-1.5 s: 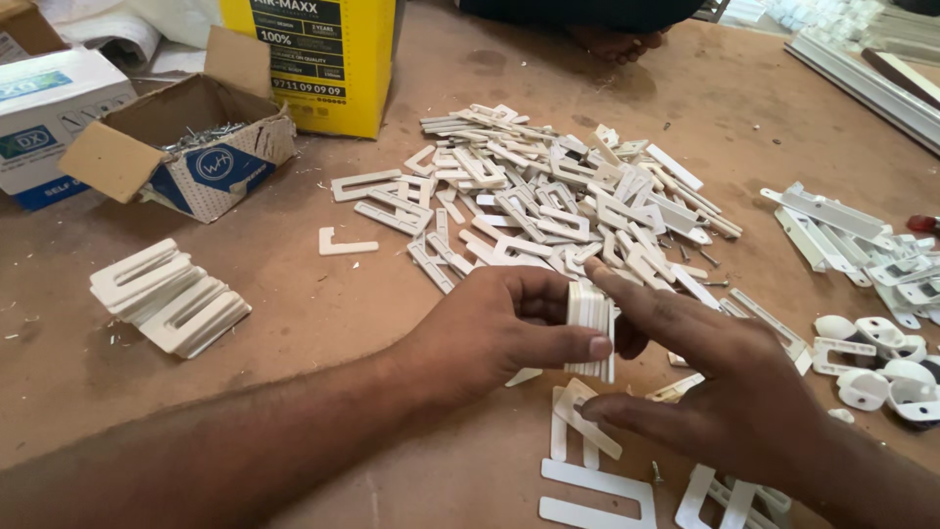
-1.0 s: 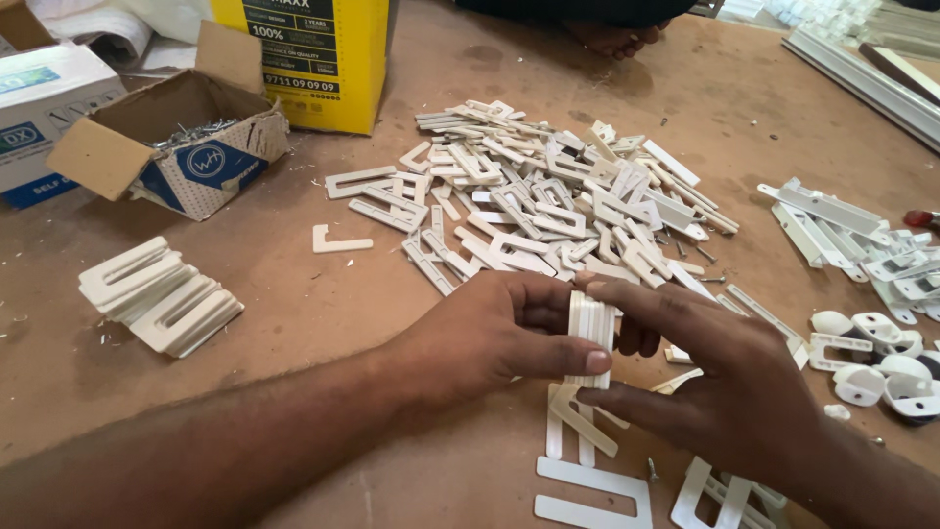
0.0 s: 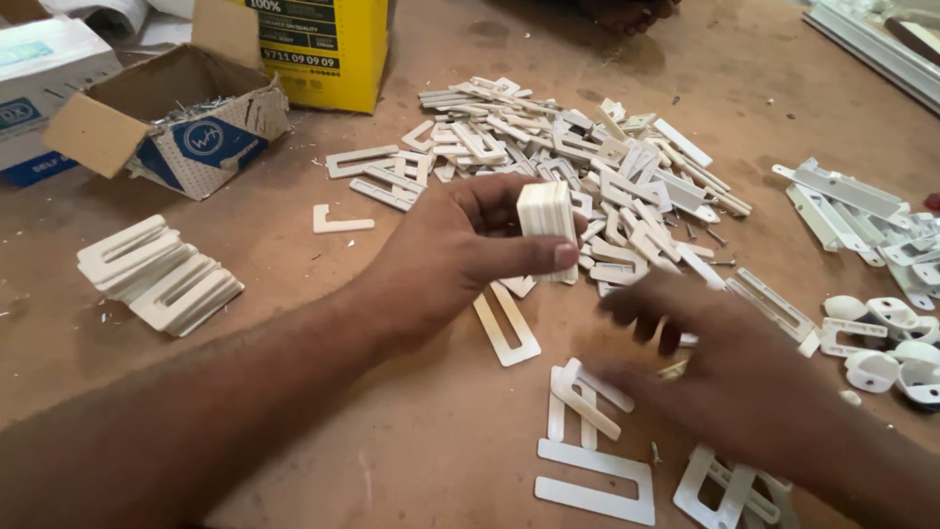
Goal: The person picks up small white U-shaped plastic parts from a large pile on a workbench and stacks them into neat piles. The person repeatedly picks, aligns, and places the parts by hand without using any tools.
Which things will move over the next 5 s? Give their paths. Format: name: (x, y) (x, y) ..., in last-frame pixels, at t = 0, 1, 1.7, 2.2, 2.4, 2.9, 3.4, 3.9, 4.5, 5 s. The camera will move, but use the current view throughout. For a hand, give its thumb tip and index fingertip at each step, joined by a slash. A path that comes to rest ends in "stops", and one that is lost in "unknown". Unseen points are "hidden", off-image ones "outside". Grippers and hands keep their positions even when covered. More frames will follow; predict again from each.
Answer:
thick stack of white U-shaped shims: (548, 228) (569, 289) (559, 283) (540, 264) (550, 267) (580, 298) (582, 298) (522, 260) (538, 296) (403, 312)
short cream U-shaped shim: (590, 397) (604, 296) hidden hidden hidden hidden hidden hidden hidden hidden
short white U-shaped shim: (571, 410) (571, 410) (571, 410) (595, 400) (620, 332) (605, 301) hidden hidden hidden hidden
short white U-shaped shim: hidden hidden (506, 267) (479, 364) (479, 364) (479, 364) (479, 364) (475, 402) (553, 408) (553, 408)
left hand: (569, 253)/(574, 219) (570, 341)/(587, 271) (565, 318)/(571, 273) (554, 280)/(556, 261) (561, 298)/(570, 257) (580, 355)/(598, 280) (582, 357)/(585, 287) (537, 283)/(527, 275) (563, 319)/(553, 307) (395, 350)/(367, 320)
right hand: (593, 373)/(602, 316) (608, 344)/(604, 285) (608, 329)/(612, 264) (594, 428)/(603, 386) (607, 355)/(619, 311) (623, 346)/(615, 286) (618, 346)/(615, 288) (539, 474)/(462, 421) (576, 466)/(560, 374) (570, 460)/(549, 353)

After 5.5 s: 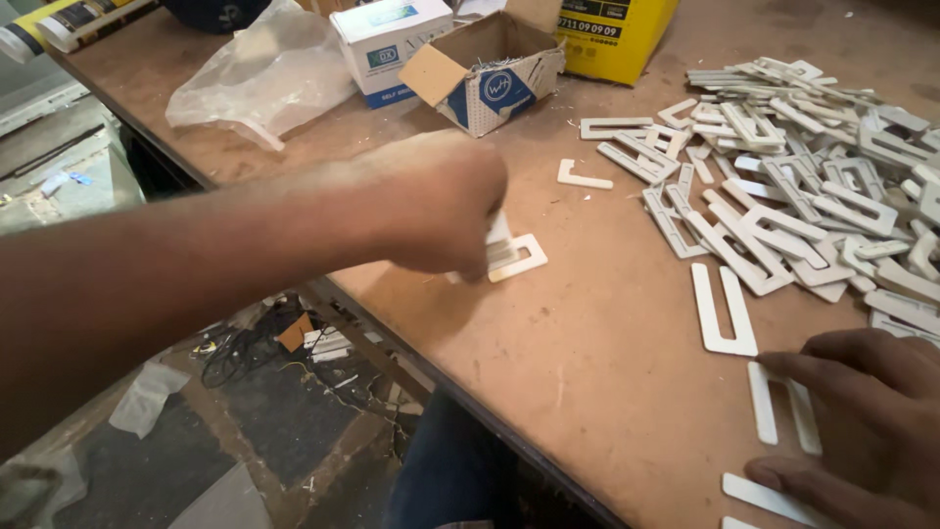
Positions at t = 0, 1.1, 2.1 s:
thick stack of white U-shaped shims: (496, 242) (538, 253) hidden
left hand: (467, 276)/(459, 238) (514, 281)/(498, 249) (660, 340)/(672, 283)
right hand: (756, 466)/(780, 362) outside/(779, 506) outside

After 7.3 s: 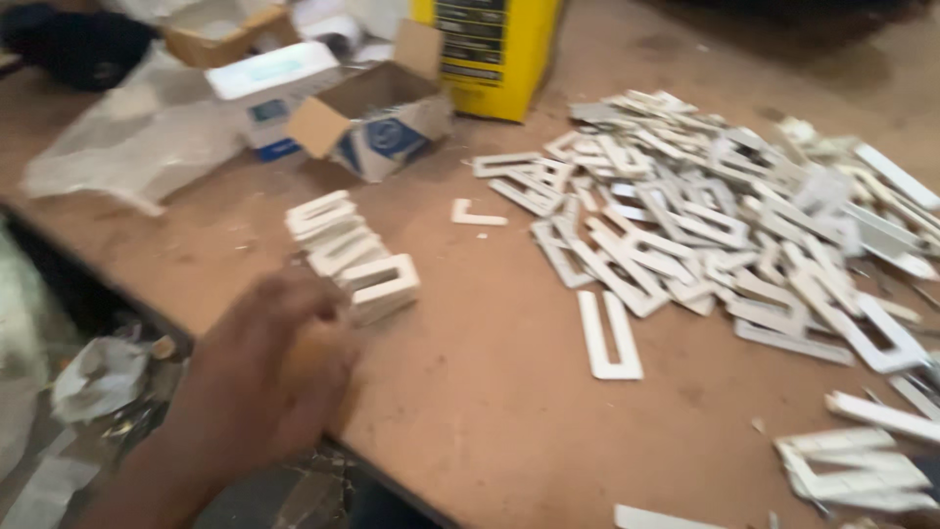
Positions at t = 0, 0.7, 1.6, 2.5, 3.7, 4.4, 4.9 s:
thin stack of white U-shaped shims: hidden hidden hidden hidden (667, 271) (743, 336) (754, 380)
short white U-shaped shim: hidden hidden hidden (851, 343) (821, 340) (770, 337) (781, 376)
left hand: (347, 352)/(337, 292) (607, 292)/(630, 271) (604, 256)/(613, 229) (630, 338)/(659, 312) (699, 240)/(743, 257) (747, 318)/(810, 295) (762, 376)/(821, 316)

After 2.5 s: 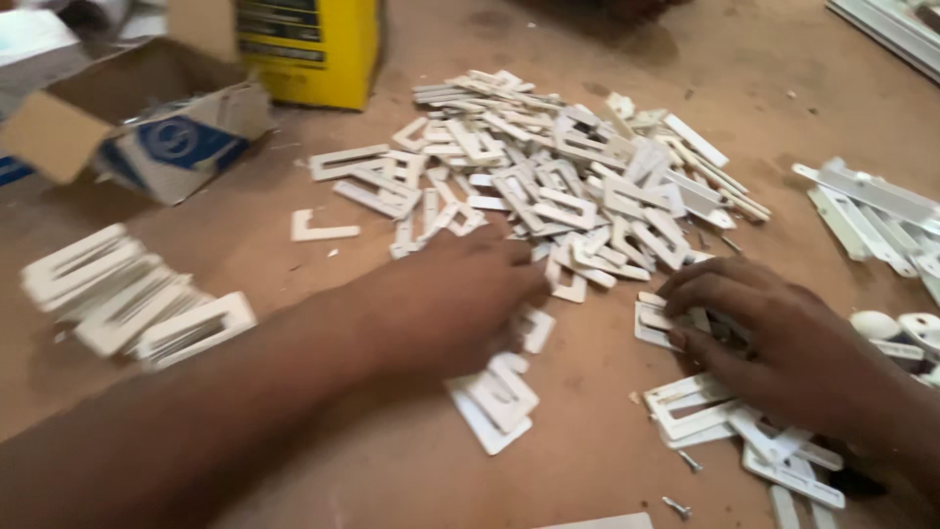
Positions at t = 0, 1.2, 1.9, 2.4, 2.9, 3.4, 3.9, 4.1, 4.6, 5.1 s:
thin stack of white U-shaped shims: hidden (538, 273) (616, 330) (632, 374) (632, 377) (641, 371) (560, 235) (561, 238) (596, 272) (637, 350)
short white U-shaped shim: (690, 301) (675, 315) (638, 327) (654, 365) hidden hidden hidden hidden hidden hidden
short white U-shaped shim: hidden hidden hidden hidden hidden hidden (727, 296) (723, 287) (738, 295) (650, 354)
left hand: (514, 340)/(536, 306) (563, 239)/(602, 248) (619, 317)/(663, 278) (640, 371)/(673, 295) (641, 379)/(664, 277) (645, 381)/(659, 276) (571, 255)/(554, 189) (569, 261)/(558, 196) (595, 306)/(608, 241) (633, 389)/(667, 317)
right hand: (670, 336)/(662, 302) (708, 335)/(692, 307) (640, 403)/(644, 334) (633, 416)/(671, 338) (625, 434)/(663, 315) (649, 401)/(689, 304) (736, 275)/(743, 246) (706, 309)/(728, 270) (751, 280)/(751, 273) (693, 347)/(680, 328)

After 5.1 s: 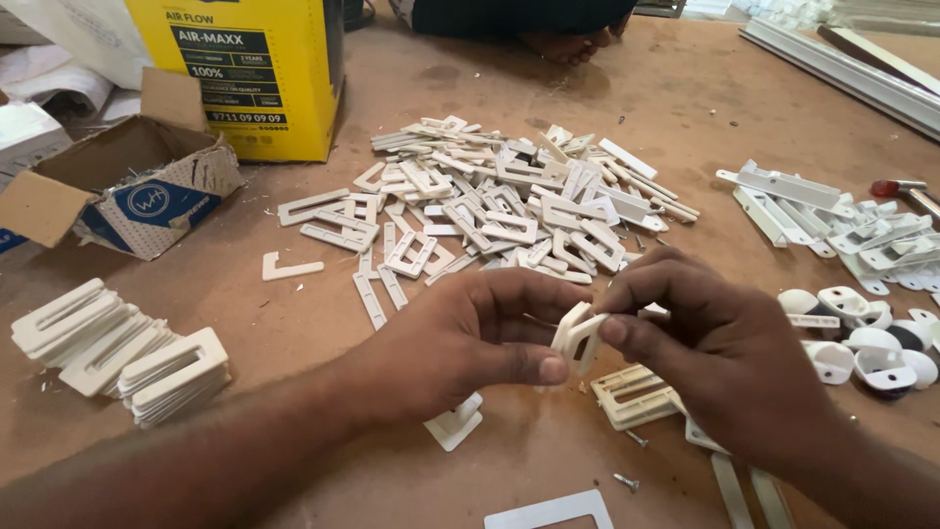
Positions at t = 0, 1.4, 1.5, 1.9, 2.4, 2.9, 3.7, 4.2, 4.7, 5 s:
thin stack of white U-shaped shims: (568, 338) (558, 398) (552, 398) (474, 223) (488, 229) (493, 232) (520, 251) (542, 284) (556, 311) (533, 272)
short white U-shaped shim: hidden hidden hidden (658, 289) (665, 290) (641, 286) (599, 278) (590, 311) (591, 320) (614, 285)
left hand: (558, 367)/(589, 304) (553, 415)/(581, 357) (552, 403)/(574, 353) (493, 255)/(483, 222) (508, 261)/(489, 228) (508, 263)/(492, 229) (529, 281)/(527, 228) (545, 325)/(555, 262) (554, 346)/(570, 287) (539, 318)/(539, 239)
right hand: (619, 330)/(608, 316) (553, 423)/(566, 348) (563, 419)/(575, 327) (783, 175)/(805, 146) (675, 313)/(670, 283) (656, 302)/(660, 283) (632, 301)/(630, 278) (628, 307)/(609, 302) (608, 330)/(596, 337) (643, 303)/(634, 278)

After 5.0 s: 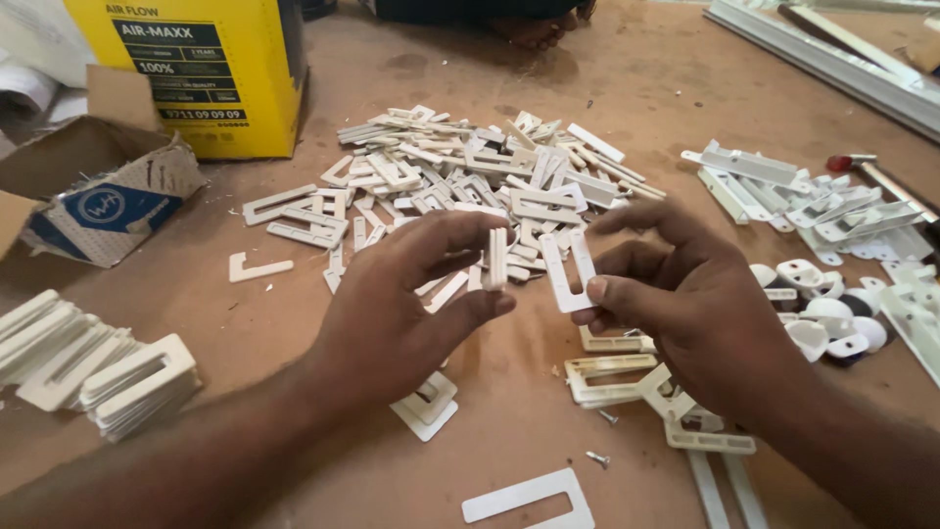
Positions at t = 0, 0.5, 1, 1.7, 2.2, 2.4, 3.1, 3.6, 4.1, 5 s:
thin stack of white U-shaped shims: (498, 260) (516, 301) (523, 314) (498, 262) (484, 244) (483, 243) (514, 307) (524, 320) (532, 339) (439, 209)
short white U-shaped shim: (568, 269) (579, 285) (593, 314) hidden hidden hidden hidden hidden hidden hidden
short white U-shaped shim: hidden hidden hidden hidden (602, 256) (615, 266) (533, 323) (536, 323) hidden hidden
left hand: (506, 305)/(502, 227) (514, 345)/(520, 266) (516, 357)/(529, 291) (503, 299)/(505, 261) (496, 259)/(489, 233) (496, 261)/(493, 241) (511, 308)/(538, 276) (522, 331)/(547, 287) (535, 344)/(561, 301) (459, 222)/(463, 220)
right hand: (608, 284)/(599, 260) (559, 325)/(552, 311) (542, 365)/(555, 314) (618, 264)/(627, 186) (591, 272)/(590, 243) (606, 291)/(619, 251) (557, 366)/(560, 286) (551, 360)/(548, 281) (540, 398)/(519, 282) (636, 264)/(629, 245)

